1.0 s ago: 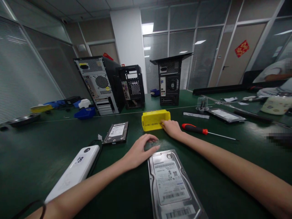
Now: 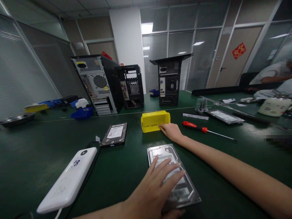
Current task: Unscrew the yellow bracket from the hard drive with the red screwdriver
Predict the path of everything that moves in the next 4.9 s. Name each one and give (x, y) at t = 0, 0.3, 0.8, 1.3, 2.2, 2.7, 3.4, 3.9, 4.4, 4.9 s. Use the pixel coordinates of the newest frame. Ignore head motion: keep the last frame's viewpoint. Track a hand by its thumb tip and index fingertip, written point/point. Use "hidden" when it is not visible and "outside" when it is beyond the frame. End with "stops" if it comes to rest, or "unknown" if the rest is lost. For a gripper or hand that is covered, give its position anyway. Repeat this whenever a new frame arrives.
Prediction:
large silver hard drive: (170, 172) (169, 166) (168, 162) (167, 163) (167, 162) (168, 166) stops
left hand: (179, 218)/(185, 173) (179, 208)/(185, 171) (178, 203)/(161, 147) (159, 211)/(156, 137) (154, 202)/(156, 139) (153, 208)/(151, 136) (153, 199)/(149, 136) (145, 141)/(144, 137) (146, 145)/(143, 135) (148, 145)/(143, 134)
right hand: (161, 131)/(162, 127) (161, 131)/(161, 127) (160, 131)/(161, 127) (160, 130)/(160, 127) (161, 127)/(161, 125) (155, 128)/(154, 127) (152, 136)/(151, 136) (148, 141)/(148, 142) (149, 145)/(146, 145) (150, 144)/(146, 145)

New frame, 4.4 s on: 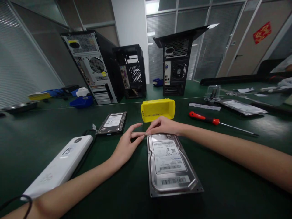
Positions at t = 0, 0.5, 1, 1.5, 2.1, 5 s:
left hand: (145, 136)/(142, 125) (146, 136)/(142, 124) (145, 135)/(141, 123) (145, 135)/(142, 123) (143, 136)/(142, 124) (139, 141)/(135, 139)

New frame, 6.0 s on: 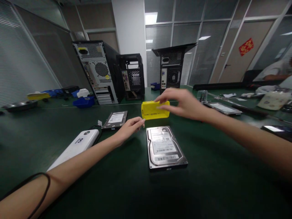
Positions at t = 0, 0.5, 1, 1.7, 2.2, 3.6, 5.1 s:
left hand: (145, 121)/(144, 128) (146, 121)/(146, 126) (144, 122)/(145, 124) (145, 129)/(147, 130) stops

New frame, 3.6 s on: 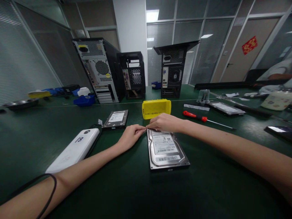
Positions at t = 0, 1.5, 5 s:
left hand: (146, 130)/(149, 131) (146, 129)/(148, 130) (115, 217)/(119, 207)
right hand: (151, 129)/(147, 130) (152, 130)/(147, 129) (199, 176)/(222, 179)

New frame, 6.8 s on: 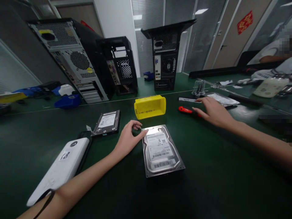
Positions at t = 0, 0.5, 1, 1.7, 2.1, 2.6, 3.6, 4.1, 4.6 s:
red and black screwdriver: (197, 113) (195, 110) (147, 88) (142, 98) (142, 98) (142, 99) stops
left hand: (146, 131)/(142, 127) (148, 131)/(147, 127) (145, 131)/(145, 129) (143, 130)/(145, 129) (143, 130)/(145, 129) (143, 130)/(144, 128) (142, 130)/(145, 128) (143, 130)/(144, 128) (139, 127)/(141, 123)
right hand: (195, 110)/(196, 102) (183, 107)/(181, 101) (141, 74)/(141, 55) (140, 89)/(137, 71) (140, 89)/(138, 71) (141, 90)/(136, 71) (140, 92)/(133, 69) (139, 93)/(131, 70) (136, 96)/(131, 72)

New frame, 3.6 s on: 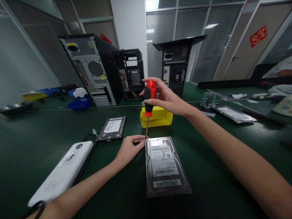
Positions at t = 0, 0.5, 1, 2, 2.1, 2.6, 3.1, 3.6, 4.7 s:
left hand: (147, 140)/(149, 138) (148, 140)/(149, 138) (144, 136)/(146, 133) stops
right hand: (148, 103)/(144, 82) (148, 105)/(142, 82) (145, 109)/(141, 85) (149, 102)/(138, 88) (145, 104)/(139, 92) (146, 93)/(136, 90) (150, 91)/(141, 87) (147, 91)/(145, 92) (141, 97)/(135, 92)

